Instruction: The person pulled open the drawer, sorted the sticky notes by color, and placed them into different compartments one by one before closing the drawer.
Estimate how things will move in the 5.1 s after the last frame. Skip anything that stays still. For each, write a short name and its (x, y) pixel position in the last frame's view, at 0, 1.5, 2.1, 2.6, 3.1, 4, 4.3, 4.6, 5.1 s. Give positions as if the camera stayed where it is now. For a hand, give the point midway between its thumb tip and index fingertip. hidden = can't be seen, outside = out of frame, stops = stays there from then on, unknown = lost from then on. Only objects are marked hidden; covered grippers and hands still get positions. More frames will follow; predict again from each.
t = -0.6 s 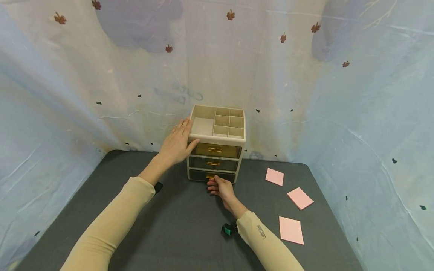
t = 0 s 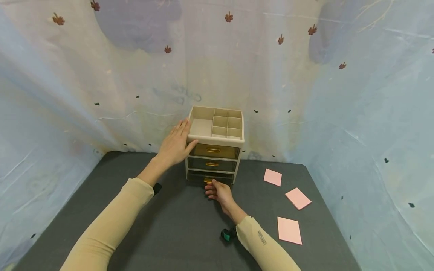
dark translucent drawer with gold handle: (210, 178) (208, 189) (207, 193) stops
right hand: (207, 182) (204, 196) (203, 201) (204, 205) (203, 209) (220, 203) (235, 199) (251, 197) (273, 201)

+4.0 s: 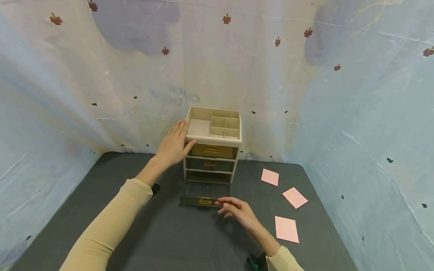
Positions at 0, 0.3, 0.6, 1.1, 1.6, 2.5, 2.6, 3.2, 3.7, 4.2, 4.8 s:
right hand: (218, 203) (233, 199) (249, 197) (270, 201) (281, 209) (280, 224) (280, 225) (280, 225) (280, 225) (283, 222) (283, 219)

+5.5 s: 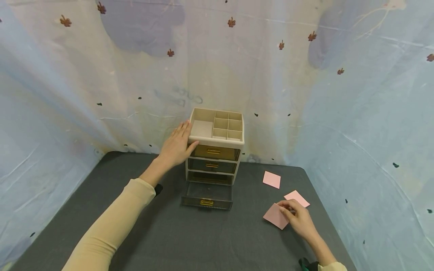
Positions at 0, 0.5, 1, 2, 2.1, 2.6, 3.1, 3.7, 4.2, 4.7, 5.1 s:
pink sticky note pad: (276, 216) (269, 206) (258, 195) (235, 186) (233, 185) (223, 181) (211, 182) (199, 188) (196, 191) stops
right hand: (277, 208) (270, 198) (259, 188) (235, 179) (233, 178) (222, 175) (210, 175) (196, 180) (191, 183) stops

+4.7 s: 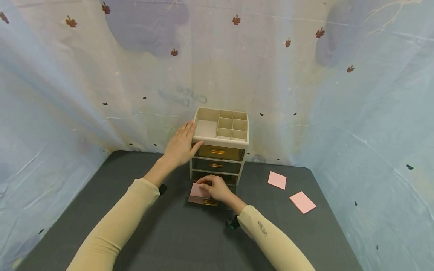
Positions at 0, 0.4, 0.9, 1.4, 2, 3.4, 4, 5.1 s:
right hand: (195, 186) (195, 184) (200, 184) (201, 185) (200, 185) (222, 182) (242, 190) (278, 198)

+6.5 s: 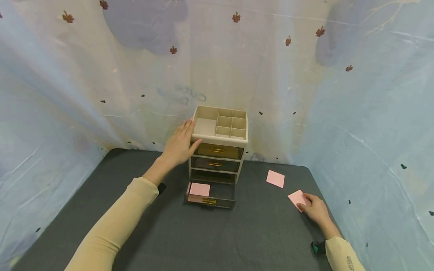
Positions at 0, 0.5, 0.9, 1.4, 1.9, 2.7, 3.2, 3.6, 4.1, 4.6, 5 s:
pink sticky note pad: (300, 200) (299, 201) (301, 201) (301, 202) (299, 203) (292, 195) (283, 188) (272, 184) (259, 181) (244, 180) (233, 183)
right hand: (299, 200) (299, 199) (300, 197) (307, 195) (305, 195) (297, 187) (287, 179) (276, 174) (260, 172) (245, 171) (233, 173)

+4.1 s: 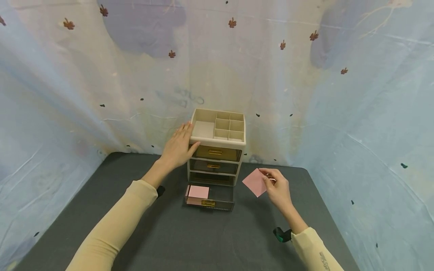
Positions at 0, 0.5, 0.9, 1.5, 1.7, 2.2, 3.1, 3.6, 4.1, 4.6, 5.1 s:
pink sticky note pad: (256, 182) (242, 181) (231, 184) (222, 189) (220, 191) (219, 195) stops
right hand: (258, 173) (243, 172) (231, 175) (220, 181) (217, 184) (214, 189) (213, 189) stops

